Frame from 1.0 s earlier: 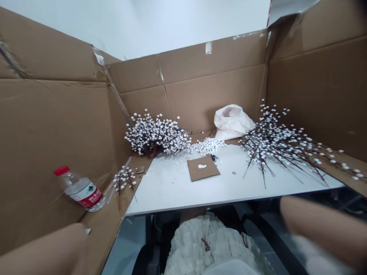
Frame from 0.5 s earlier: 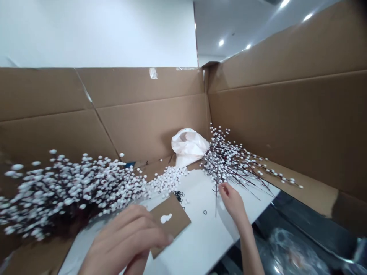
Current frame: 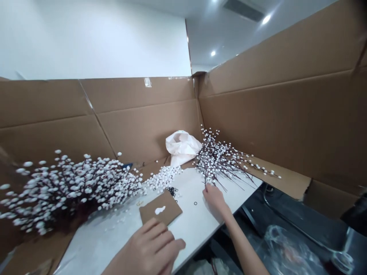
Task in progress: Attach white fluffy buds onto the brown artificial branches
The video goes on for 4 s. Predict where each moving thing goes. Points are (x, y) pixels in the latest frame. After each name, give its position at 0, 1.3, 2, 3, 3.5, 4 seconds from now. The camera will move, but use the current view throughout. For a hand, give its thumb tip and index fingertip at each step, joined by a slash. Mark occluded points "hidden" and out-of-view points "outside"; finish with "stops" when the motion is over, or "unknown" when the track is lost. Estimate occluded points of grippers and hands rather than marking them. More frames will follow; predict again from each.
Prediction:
brown branch with white buds: (205, 171) (142, 204) (151, 210) (148, 205) (157, 199) (160, 205)
left hand: (172, 247)/(182, 245) (109, 210)/(115, 205) (127, 218)/(130, 215) (126, 214)/(130, 211) (136, 217)/(140, 207) (140, 221)/(146, 216)
right hand: (207, 189)/(206, 191) (160, 201)/(161, 205) (166, 205)/(167, 205) (166, 197)/(168, 199) (174, 186)/(178, 188) (175, 191)/(177, 192)

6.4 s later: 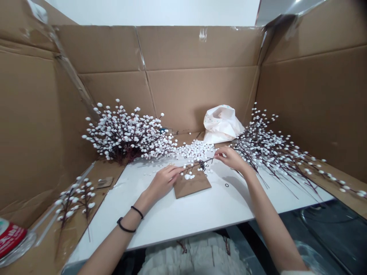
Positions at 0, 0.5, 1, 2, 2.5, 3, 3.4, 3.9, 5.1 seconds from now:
brown branch with white buds: (193, 165) (200, 159) (241, 152) (222, 147) (211, 143) (202, 130) (184, 129) (178, 134) (174, 150)
left hand: (176, 175)/(184, 171) (178, 170)/(181, 173) (116, 163)/(122, 169) unknown
right hand: (215, 157)/(216, 160) (227, 150)/(228, 154) (268, 148)/(266, 150) (242, 143)/(242, 146) (211, 168)/(216, 162) (198, 162)/(208, 157) (175, 158)/(184, 155) (189, 150)/(190, 164) (181, 162)/(180, 173)

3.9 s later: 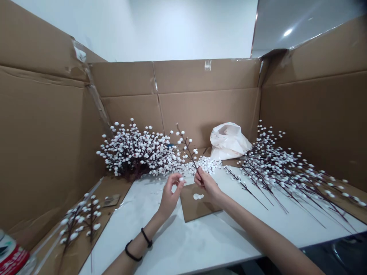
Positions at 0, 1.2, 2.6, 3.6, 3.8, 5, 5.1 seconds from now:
brown branch with white buds: (189, 150) (186, 166) (184, 172) (213, 143) (235, 136) (187, 172) (184, 175)
white fluffy bud: (181, 180) (184, 183) (186, 186) hidden hidden hidden hidden
left hand: (182, 181)/(181, 179) (186, 186)/(182, 183) (187, 190)/(183, 189) (187, 182)/(189, 179) (193, 179)/(196, 179) (175, 174)/(176, 174) (176, 174)/(177, 174)
right hand: (199, 167)/(200, 181) (192, 179)/(192, 191) (190, 184)/(191, 197) (214, 157)/(216, 167) (227, 148)/(226, 156) unknown

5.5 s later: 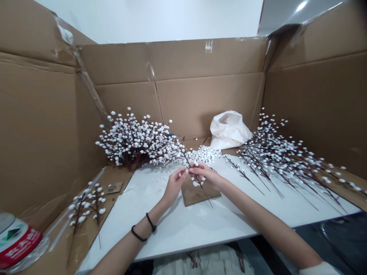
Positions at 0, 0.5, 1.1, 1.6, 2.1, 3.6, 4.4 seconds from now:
brown branch with white buds: (194, 172) (195, 165) (196, 168) (195, 168) (196, 171) (196, 173) (200, 182)
white fluffy bud: (186, 170) (178, 171) (181, 169) (182, 169) (184, 170) stops
left hand: (187, 171)/(189, 170) (179, 169)/(185, 165) (183, 171)/(181, 168) (182, 170)/(182, 168) (184, 171)/(181, 170) (184, 174)/(181, 173) (184, 173)/(183, 173)
right hand: (190, 171)/(190, 170) (192, 164)/(193, 169) (192, 168)/(191, 171) (191, 171)/(193, 173) (191, 172)/(191, 175) (190, 174)/(190, 178) (196, 159)/(192, 167)

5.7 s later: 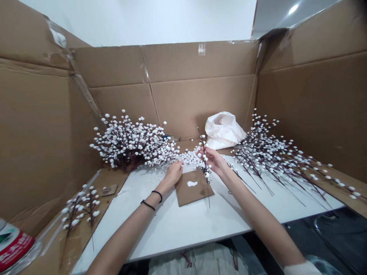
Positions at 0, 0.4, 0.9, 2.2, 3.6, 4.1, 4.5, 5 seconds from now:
brown branch with white buds: (205, 163) (205, 160) (199, 176) (198, 183) (198, 186) (199, 187) (220, 158) (213, 166)
white fluffy bud: hidden hidden (166, 157) (177, 168) (179, 170) (179, 170) hidden hidden
left hand: (182, 167)/(185, 166) (194, 166)/(195, 167) (167, 158)/(168, 155) (179, 170)/(175, 168) (180, 173)/(175, 172) (180, 173)/(175, 172) (186, 165)/(189, 164) (197, 160)/(197, 161)
right hand: (204, 148)/(203, 148) (204, 149)/(203, 150) (193, 157)/(192, 161) (183, 169)/(182, 173) (182, 171)/(184, 179) (181, 172)/(183, 178) (217, 140)/(218, 147) (206, 145)/(207, 151)

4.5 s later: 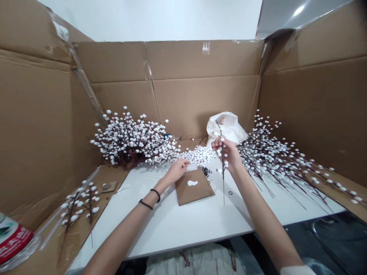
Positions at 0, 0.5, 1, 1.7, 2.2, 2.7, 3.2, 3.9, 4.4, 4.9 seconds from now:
brown branch with white buds: (222, 158) (215, 167) (200, 180) (203, 190) (202, 193) (208, 194) (210, 197) (209, 197) (207, 201) (197, 187)
white fluffy bud: hidden hidden (180, 164) (187, 169) (184, 171) (181, 167) (183, 169) (182, 170) (184, 170) (195, 158)
left hand: (187, 164)/(190, 163) (198, 160)/(198, 161) (180, 161)/(183, 160) (189, 169)/(190, 169) (185, 167)/(190, 170) (180, 168)/(182, 166) (182, 170)/(182, 168) (183, 170)/(180, 171) (183, 172)/(182, 169) (191, 215)/(198, 221)
right hand: (220, 140)/(220, 147) (209, 146)/(209, 151) (189, 161)/(190, 171) (196, 156)/(193, 163) (196, 157)/(198, 163) (189, 169)/(195, 178) (189, 173)/(193, 182) (188, 174)/(191, 182) (189, 174)/(189, 182) (202, 145)/(196, 152)

